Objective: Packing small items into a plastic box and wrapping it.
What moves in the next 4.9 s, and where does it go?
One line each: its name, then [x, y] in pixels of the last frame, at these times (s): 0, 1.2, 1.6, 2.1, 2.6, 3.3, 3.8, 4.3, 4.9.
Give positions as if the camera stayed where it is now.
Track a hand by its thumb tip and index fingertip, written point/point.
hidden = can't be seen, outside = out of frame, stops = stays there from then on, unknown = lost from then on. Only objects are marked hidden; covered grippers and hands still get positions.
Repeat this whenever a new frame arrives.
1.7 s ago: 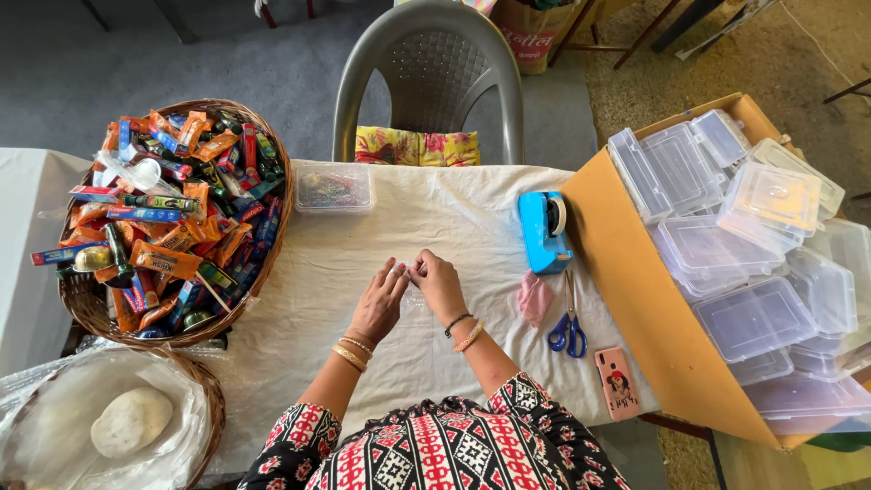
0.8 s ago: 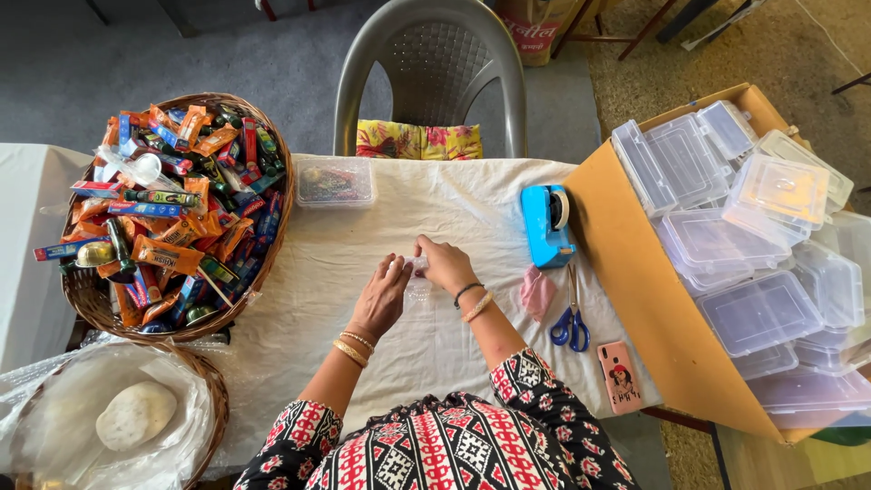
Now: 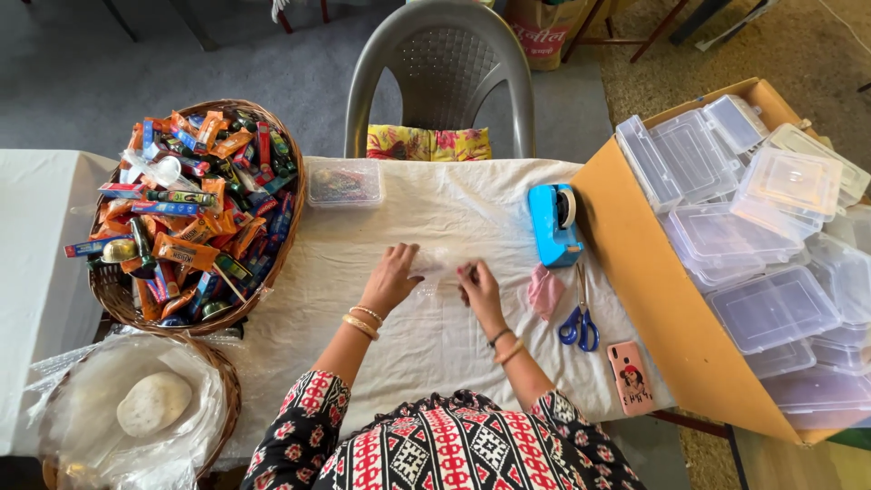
bubble-wrapped clear plastic box: [435, 276] [406, 260] [403, 265] [411, 268] [412, 263] [401, 262] stops
left hand: [422, 280]/[417, 248] [401, 279]/[378, 242] [404, 276]/[387, 246] [401, 263]/[391, 256] [401, 258]/[392, 254] [400, 255]/[391, 249] [394, 256]/[382, 242] [395, 249]/[386, 231] [387, 271]/[367, 254]
right hand: [457, 269]/[463, 273] [416, 278]/[413, 240] [421, 261]/[412, 249] [416, 272]/[423, 244] [412, 263]/[425, 237] [406, 260]/[416, 237] [402, 262]/[410, 237] stops

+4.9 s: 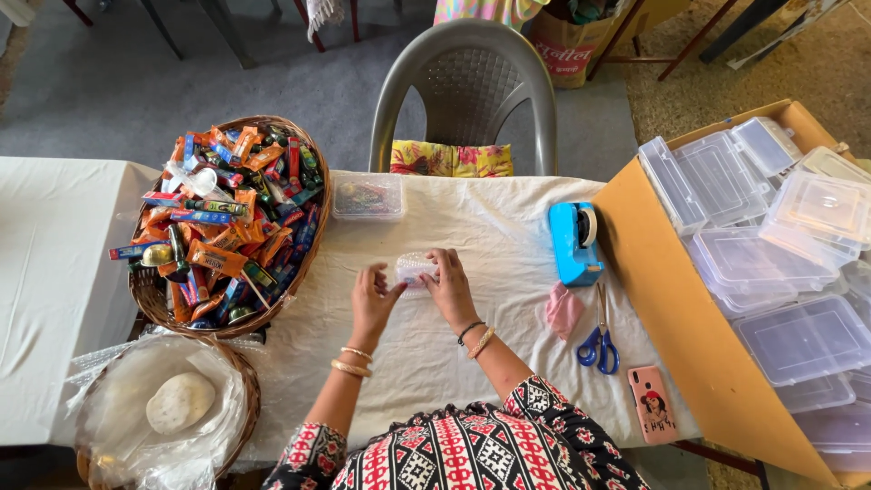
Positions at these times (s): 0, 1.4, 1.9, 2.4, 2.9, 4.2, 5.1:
bubble-wrapped clear plastic box: [416, 271] [422, 269] [424, 279] [426, 284] stops
left hand: [405, 284]/[386, 267] [416, 299]/[426, 278] [418, 288]/[419, 275] [409, 278]/[409, 260] [407, 277]/[413, 271] [412, 277]/[405, 266] [423, 283]/[414, 277]
right hand: [421, 276]/[428, 255] [435, 276]/[436, 246] [436, 269]/[432, 264] [437, 275]/[434, 270] [436, 275]/[430, 270] [429, 276]/[429, 264] [434, 280]/[433, 275]

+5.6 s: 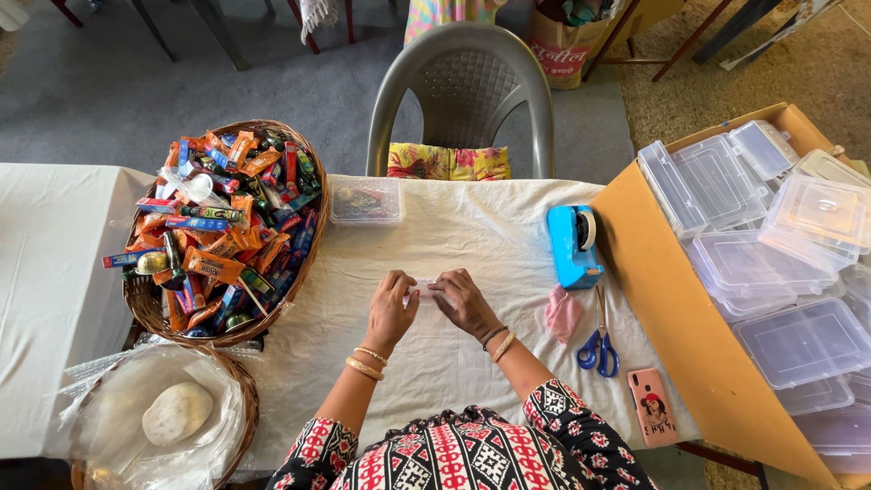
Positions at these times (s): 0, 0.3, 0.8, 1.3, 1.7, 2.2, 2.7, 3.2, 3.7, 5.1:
left hand: [417, 293]/[413, 284] [414, 292]/[416, 286] [399, 307]/[413, 283] [402, 304]/[415, 284] [418, 313]/[429, 282] [420, 319]/[431, 284] [422, 318]/[434, 283] [419, 321]/[434, 285] [420, 321]/[433, 286] [412, 320]/[426, 284]
right hand: [437, 291]/[433, 286] [433, 301]/[429, 286] [434, 300]/[432, 287] [434, 298]/[430, 285] [439, 301]/[435, 286] [436, 287]/[441, 278] [442, 279]/[443, 272] [443, 285]/[441, 272] [442, 287]/[444, 274] [596, 251]/[599, 252]

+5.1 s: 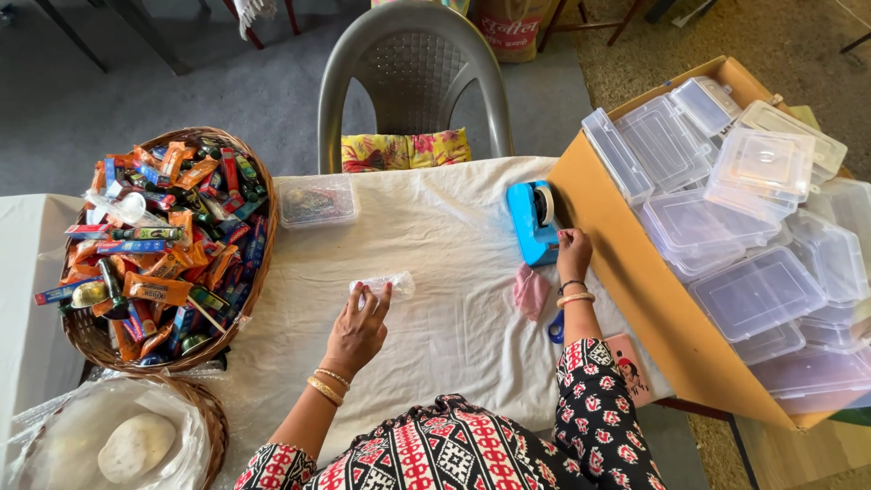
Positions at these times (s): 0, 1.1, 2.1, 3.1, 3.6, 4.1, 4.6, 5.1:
left hand: [379, 322]/[388, 284] [384, 324]/[390, 284] [381, 318]/[383, 283] [369, 312]/[373, 293] stops
right hand: [559, 230]/[562, 232] [498, 266]/[500, 264] [397, 283]/[412, 270] [409, 291]/[415, 270] [552, 242]/[561, 236] [548, 239]/[551, 242] [551, 249]/[559, 249] [542, 257]/[544, 258]

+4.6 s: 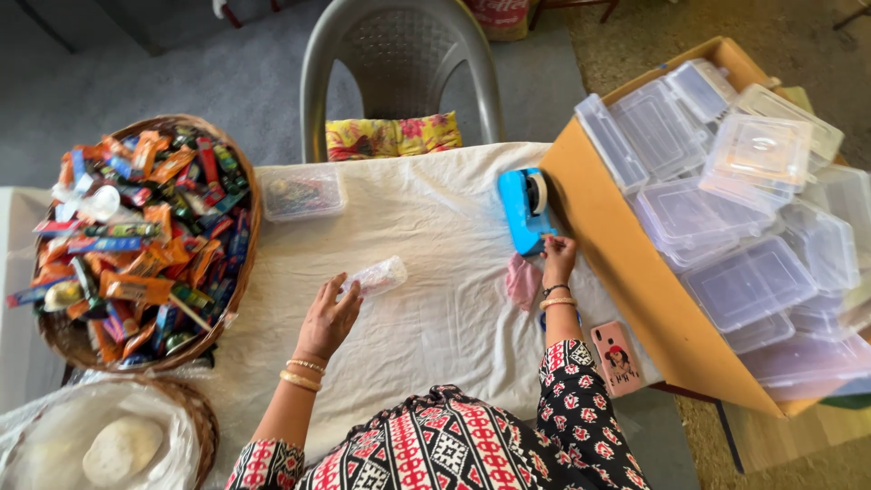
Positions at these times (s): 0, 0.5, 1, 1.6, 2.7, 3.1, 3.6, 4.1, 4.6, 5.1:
bubble-wrapped clear plastic box: [374, 279] [375, 281] [370, 283] [364, 285] [399, 294] [368, 268] [313, 192] [299, 190] [304, 194] [305, 195]
left hand: [360, 301]/[359, 283] [365, 304]/[362, 287] [364, 303]/[362, 287] [364, 303]/[358, 292] [370, 301]/[346, 282] [338, 280]/[332, 265] [289, 215]/[278, 207] [282, 217]/[259, 213] [293, 219]/[280, 226] [296, 223]/[277, 230]
right hand: [548, 236]/[556, 236] [539, 244]/[541, 246] [371, 282]/[376, 284] [363, 285]/[373, 266] [429, 297]/[430, 276] [406, 267]/[412, 252] [347, 194]/[353, 175] [337, 187]/[346, 175] [346, 190]/[352, 182] [345, 189]/[346, 178]

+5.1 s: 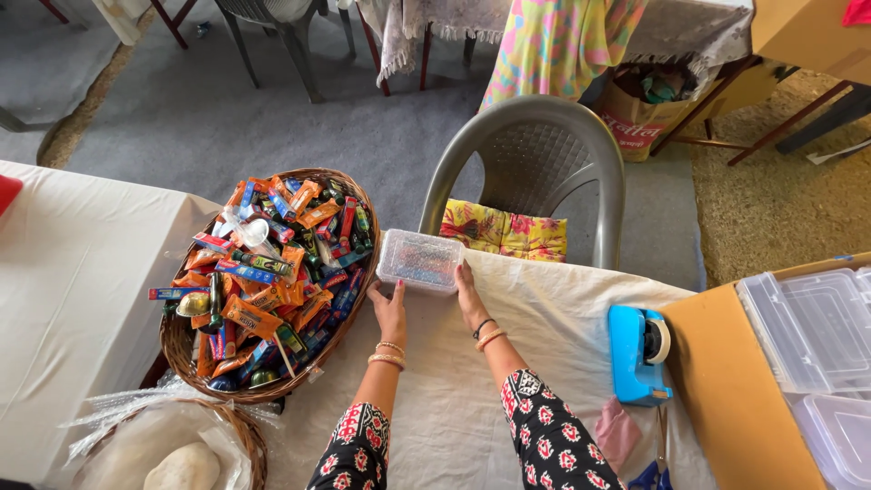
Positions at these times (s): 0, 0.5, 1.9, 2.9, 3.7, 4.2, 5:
pink cloth: [615, 433] [615, 433] [457, 379] [479, 430] [508, 437] [511, 404] [493, 374]
orange sachet: [252, 317] [252, 317] [252, 317] [433, 375] [420, 378] stops
small red and blue toothpaste pack: hidden hidden hidden hidden hidden [387, 322] [477, 396]
left hand: [400, 282]/[378, 281] [429, 443]/[425, 419] [422, 370]/[462, 365] [436, 359]/[429, 356] [350, 299]/[346, 289] [381, 340]/[380, 328] [471, 416]/[472, 397]
right hand: [459, 266]/[458, 251] [456, 409]/[454, 404] [439, 423]/[434, 391] [479, 433]/[470, 432] [518, 437]/[510, 429] [524, 410]/[516, 401] [503, 379]/[483, 366]

